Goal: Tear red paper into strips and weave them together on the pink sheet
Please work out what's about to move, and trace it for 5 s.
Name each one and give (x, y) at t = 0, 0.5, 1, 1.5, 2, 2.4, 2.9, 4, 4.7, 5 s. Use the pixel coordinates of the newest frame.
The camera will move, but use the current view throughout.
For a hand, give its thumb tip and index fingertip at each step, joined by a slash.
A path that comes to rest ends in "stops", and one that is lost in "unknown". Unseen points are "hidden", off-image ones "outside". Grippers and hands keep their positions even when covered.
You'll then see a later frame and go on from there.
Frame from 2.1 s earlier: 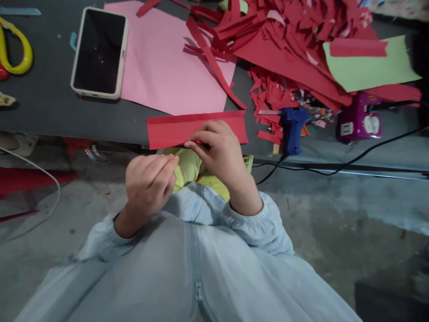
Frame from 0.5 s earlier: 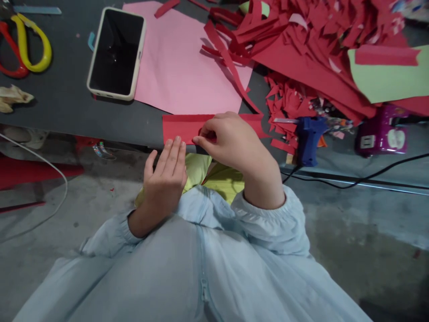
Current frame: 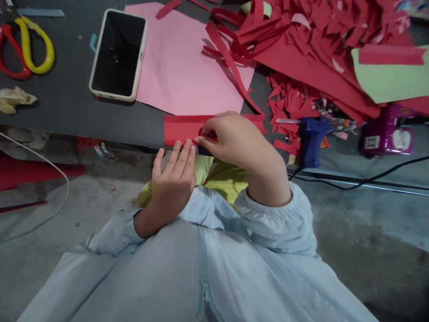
left hand: (190, 171)/(197, 146) (181, 169)/(186, 142) (177, 165)/(183, 142) (180, 164)/(192, 144) (187, 166)/(193, 141) (188, 169)/(191, 142) (187, 168)/(194, 143) (201, 165)/(208, 142) (201, 163)/(219, 144) (203, 164)/(220, 143)
right hand: (197, 137)/(201, 142) (197, 137)/(201, 142) (197, 138)/(202, 143) (213, 136)/(221, 143) (223, 134)/(227, 141) (211, 135)/(213, 141) (212, 135)/(214, 141) (228, 137)/(230, 144) (227, 136)/(230, 143) (241, 138)/(244, 146)

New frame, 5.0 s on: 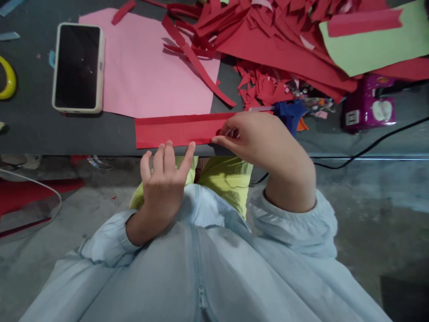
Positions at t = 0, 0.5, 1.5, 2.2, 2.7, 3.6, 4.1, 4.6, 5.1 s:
left hand: (182, 166)/(194, 144) (194, 164)/(194, 143) (207, 167)/(208, 143) (210, 164)/(221, 142) (208, 166)/(219, 142) (207, 164)/(206, 142) (204, 165)/(207, 140) (202, 164)/(217, 145) (211, 164)/(214, 142)
right hand: (214, 135)/(220, 142) (216, 137)/(220, 143) (230, 136)/(235, 143) (233, 138)/(236, 144) (237, 137)/(235, 144) (225, 136)/(228, 144) (226, 135)/(226, 141) (226, 133)/(227, 140) (233, 135)/(234, 141)

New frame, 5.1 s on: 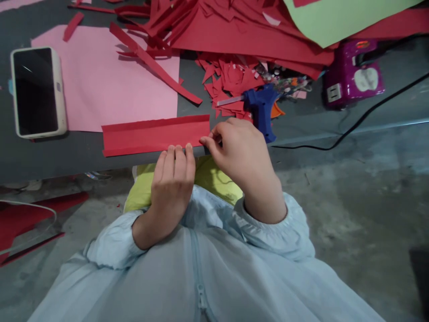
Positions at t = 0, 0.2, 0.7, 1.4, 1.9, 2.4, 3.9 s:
left hand: (188, 169)/(188, 146) (185, 167)/(190, 145) (184, 168)/(202, 145) (192, 168)/(196, 142) (168, 171)/(170, 148) (138, 178)/(132, 152) (150, 172)/(149, 150)
right hand: (205, 137)/(210, 141) (206, 136)/(211, 141) (228, 131)/(228, 141) (217, 154)/(206, 145) (209, 172)/(200, 142) (207, 171)/(201, 142) (206, 170)/(202, 140)

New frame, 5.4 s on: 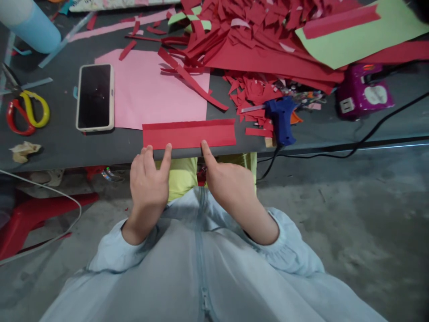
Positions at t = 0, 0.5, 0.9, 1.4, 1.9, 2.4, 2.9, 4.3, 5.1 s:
wide red paper strip with folded edges: (189, 134) (188, 133) (188, 133) (189, 134) (189, 135) (189, 134) (187, 139) (189, 214) (202, 209)
left hand: (161, 169)/(168, 147) (164, 167)/(167, 144) (218, 163)/(224, 144) (180, 165)/(182, 146) (154, 167)/(156, 146) (151, 162)/(150, 138) (150, 164)/(152, 161) (178, 194)/(166, 190) (195, 209)/(194, 209)
right hand: (215, 171)/(204, 141) (241, 168)/(237, 141) (238, 169)/(235, 141) (239, 169)/(235, 142) (239, 170)/(236, 143) (238, 169)/(236, 141) (238, 164)/(234, 140) (196, 215)/(196, 202) (200, 196)/(196, 192)

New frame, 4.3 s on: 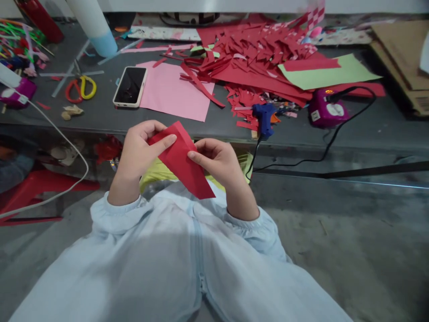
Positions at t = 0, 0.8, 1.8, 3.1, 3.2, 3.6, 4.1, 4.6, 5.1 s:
wide red paper strip with folded edges: (181, 158) (192, 164) (194, 165) (194, 167) (195, 168) (186, 172) (190, 182) (178, 165) (181, 167)
left hand: (176, 138)/(168, 137) (186, 157)/(186, 164) (186, 158)/(188, 159) (179, 169)/(184, 164) (180, 169)/(184, 166) (186, 167)/(182, 161) (182, 161)/(183, 165) (167, 148)/(166, 152) (168, 152)/(166, 156)
right hand: (186, 155)/(188, 155) (192, 153)/(190, 152) (199, 163)/(185, 165) (191, 168)/(188, 169) (191, 169)/(187, 169) (187, 164)/(190, 171) (187, 166)/(190, 173) (184, 178)/(186, 168) (192, 163)/(196, 166)

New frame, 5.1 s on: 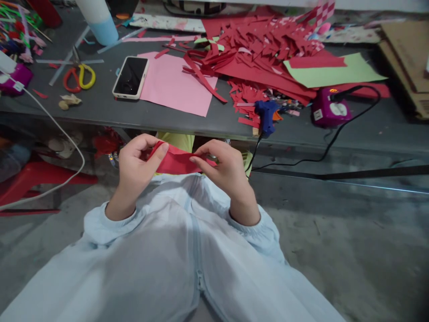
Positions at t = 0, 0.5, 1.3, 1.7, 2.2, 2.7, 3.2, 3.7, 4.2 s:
wide red paper strip with folded edges: (180, 161) (183, 167) (169, 159) (167, 153) (178, 163) (179, 162) (182, 154) stops
left hand: (167, 145)/(165, 149) (172, 147)/(168, 154) (141, 132)/(136, 142) (150, 143)/(149, 142) (160, 162)/(164, 162) (163, 159)/(168, 158) (178, 156)/(179, 152) (176, 156)/(178, 159) (157, 152)/(162, 155)
right hand: (191, 157)/(195, 160) (189, 158)/(186, 159) (203, 163)/(201, 163) (207, 156)/(201, 150) (188, 181)/(179, 162) (188, 166)/(179, 165) (190, 155)/(187, 159) (193, 156)/(191, 161) (214, 154)/(206, 157)

